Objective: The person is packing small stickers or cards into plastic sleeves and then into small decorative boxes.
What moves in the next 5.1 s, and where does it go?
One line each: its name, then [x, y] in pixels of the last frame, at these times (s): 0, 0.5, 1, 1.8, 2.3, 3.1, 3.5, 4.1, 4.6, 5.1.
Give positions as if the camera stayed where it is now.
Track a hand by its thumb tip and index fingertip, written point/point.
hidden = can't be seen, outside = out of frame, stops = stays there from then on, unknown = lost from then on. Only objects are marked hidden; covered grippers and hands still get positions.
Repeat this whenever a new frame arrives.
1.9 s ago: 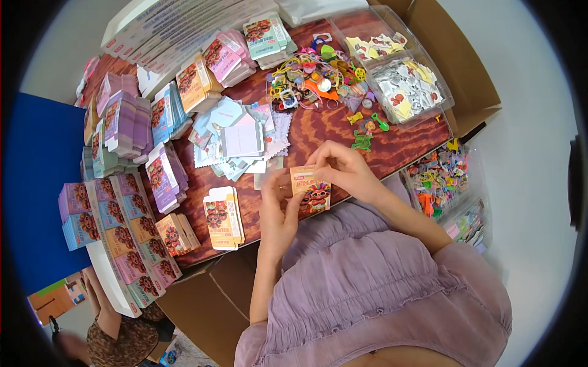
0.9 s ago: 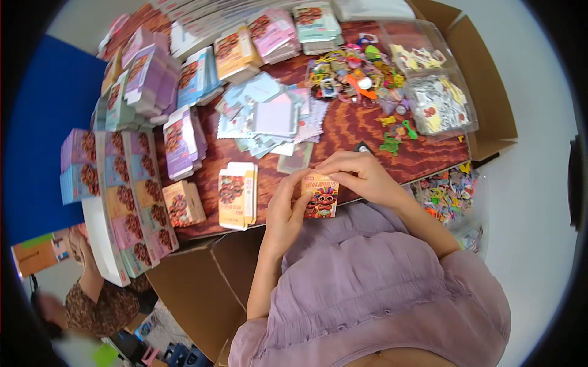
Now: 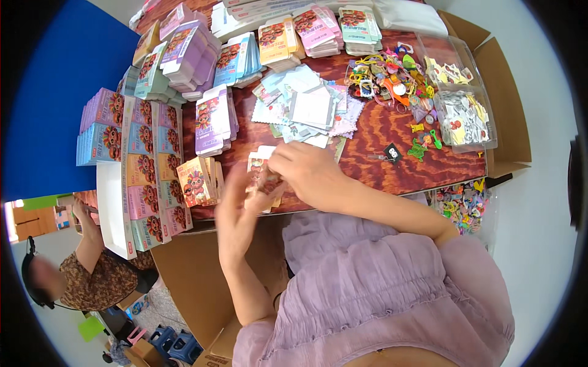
orange printed box: [266, 179] [331, 179] [344, 174] [349, 196] [323, 158] [297, 162] [303, 169] [311, 168] [302, 167] [316, 158]
sleeved pink cartoon card: [311, 108] [311, 108] [311, 108] [311, 108] [311, 108] [308, 110] [321, 105] [334, 139] [321, 150] hidden
black number tag keychain: [391, 152] [391, 152] [391, 152] [391, 152] [391, 152] [391, 152] [391, 152] [391, 152] [391, 152] [382, 160]
left hand: [255, 196]/[242, 173] [337, 190]/[340, 170] [331, 184]/[317, 155] [337, 195]/[323, 157] [319, 176]/[299, 140] [316, 179]/[286, 153] [320, 182]/[287, 157] [324, 177]/[298, 148] [316, 180]/[290, 153] [331, 176]/[306, 146]
right hand: [283, 176]/[276, 167] [343, 163]/[336, 156] [357, 153]/[353, 148] [356, 168]/[353, 166] [346, 143]/[342, 140] [318, 125]/[317, 121] [330, 120]/[333, 116] [350, 135]/[355, 122] [343, 171]/[343, 146] [378, 165]/[383, 155]

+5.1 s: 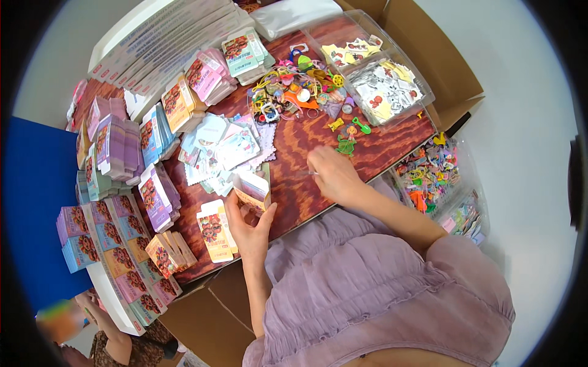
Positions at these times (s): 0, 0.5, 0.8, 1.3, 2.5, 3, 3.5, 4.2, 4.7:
orange printed box: [251, 196] [250, 197] [253, 196] [258, 196] [265, 196] [278, 190] [284, 196] [289, 189] [291, 184]
left hand: [272, 207]/[240, 188] [270, 207]/[239, 189] [272, 210]/[239, 189] [278, 208]/[242, 187] [282, 209]/[249, 187] [293, 199]/[260, 176] [301, 202]/[266, 179] [304, 199]/[272, 174] [306, 198]/[276, 174]
right hand: [315, 175]/[315, 165] [343, 123]/[338, 121] [324, 114]/[324, 114] [334, 108]/[334, 100] [308, 118]/[311, 118] [277, 167]/[274, 158] [277, 171]/[262, 162] [293, 185]/[275, 166] [369, 108]/[373, 106]

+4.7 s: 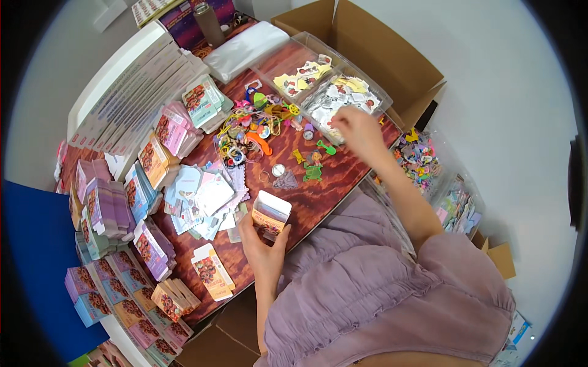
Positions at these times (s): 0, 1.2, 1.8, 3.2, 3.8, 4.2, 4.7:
orange printed box: [270, 217] [271, 214] [270, 217] [262, 220] [263, 219] [277, 232] [283, 234]
small cartoon sticker: hidden hidden [339, 91] [262, 206] hidden hidden hidden
left hand: [287, 228]/[254, 212] [288, 227]/[254, 209] [287, 230]/[254, 211] [280, 224]/[244, 213] [272, 225]/[240, 213] [273, 237]/[255, 215] [276, 237]/[257, 215]
right hand: [328, 130]/[332, 127] [317, 118]/[319, 109] [337, 97]/[339, 95] [268, 210]/[262, 203] [267, 203]/[263, 188] [276, 207]/[271, 209] [274, 210]/[276, 211]

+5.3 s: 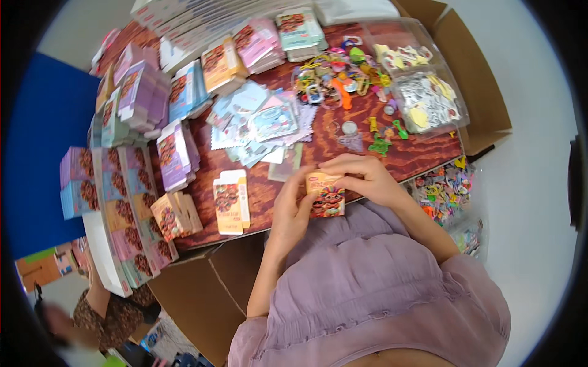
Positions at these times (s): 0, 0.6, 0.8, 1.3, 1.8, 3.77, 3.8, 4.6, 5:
orange printed box: [325, 195] [161, 217] stops
orange printed box: [231, 203] [229, 208] [229, 204] [282, 230] [300, 191] [281, 169] [274, 170] [267, 183] [271, 188]
sleeved blue cartoon card: [273, 122] [273, 122] [273, 122] [273, 122] [273, 122] [273, 122] [273, 122] [275, 115] [300, 173]
left hand: [315, 194]/[310, 167] [149, 218]/[141, 212] [155, 220]/[142, 213] [289, 228]/[288, 202] [289, 188]/[292, 174] [277, 190]/[251, 158] [282, 191]/[249, 158] [281, 196]/[249, 168] [281, 201]/[257, 168]
right hand: [336, 183]/[325, 171] [236, 203]/[220, 183] [236, 199]/[221, 183] [272, 215]/[274, 205] [301, 169]/[295, 162] [309, 149]/[306, 147] [302, 154]/[299, 152] [286, 111]/[292, 111] [307, 163]/[312, 159]

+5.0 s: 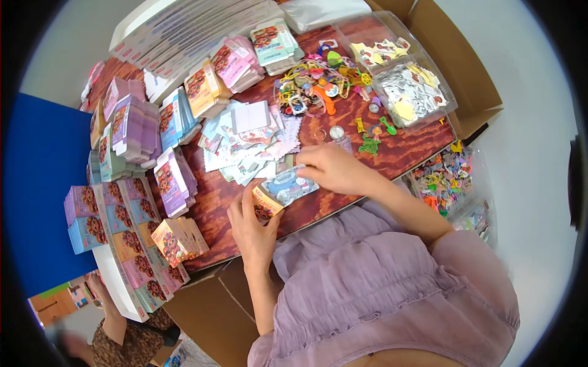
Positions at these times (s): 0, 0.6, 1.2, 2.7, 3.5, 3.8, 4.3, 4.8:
orange printed box: [267, 202] [285, 197] [289, 194] [297, 187] [293, 189] [293, 185] [304, 182] [295, 183]
round silver trinket: [336, 132] [335, 131] [360, 117] hidden hidden hidden hidden hidden
small yellow plastic toy: [360, 125] hidden hidden [339, 136] hidden hidden hidden hidden
left hand: [279, 213]/[251, 185] [295, 211]/[267, 183] [300, 208]/[269, 179] [305, 200]/[276, 174] [309, 194]/[276, 172] [309, 195]/[276, 172] [316, 195]/[289, 167] [310, 197]/[281, 168]
right hand: [298, 173]/[303, 168] [333, 142]/[334, 141] [353, 110]/[356, 109] [338, 131]/[331, 121] [296, 176]/[281, 165] [340, 145]/[337, 140] [425, 96]/[425, 93] [426, 89]/[428, 92]

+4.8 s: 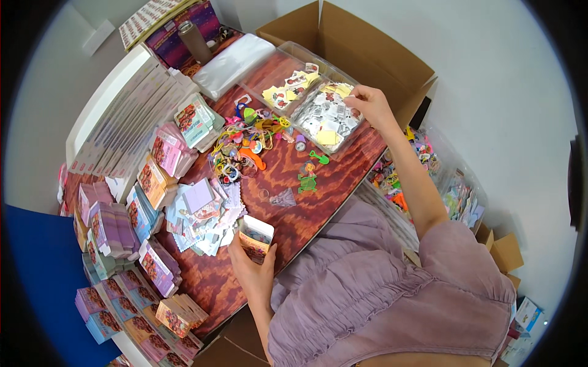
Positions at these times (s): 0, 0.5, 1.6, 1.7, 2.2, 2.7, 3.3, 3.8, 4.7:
orange printed box: [254, 240] hidden [253, 244] [260, 234] [260, 239] [258, 240] [252, 238] [259, 235] [274, 243]
small cartoon sticker: hidden hidden [329, 94] [315, 120] [254, 230] hidden hidden hidden hidden
right hand: [346, 102]/[349, 104] [329, 106]/[330, 102] [332, 94]/[334, 91] [317, 115]/[316, 109] [255, 226]/[250, 219] [255, 234]/[246, 228] [262, 236]/[257, 230] [265, 237]/[262, 230] [266, 227]/[263, 225]

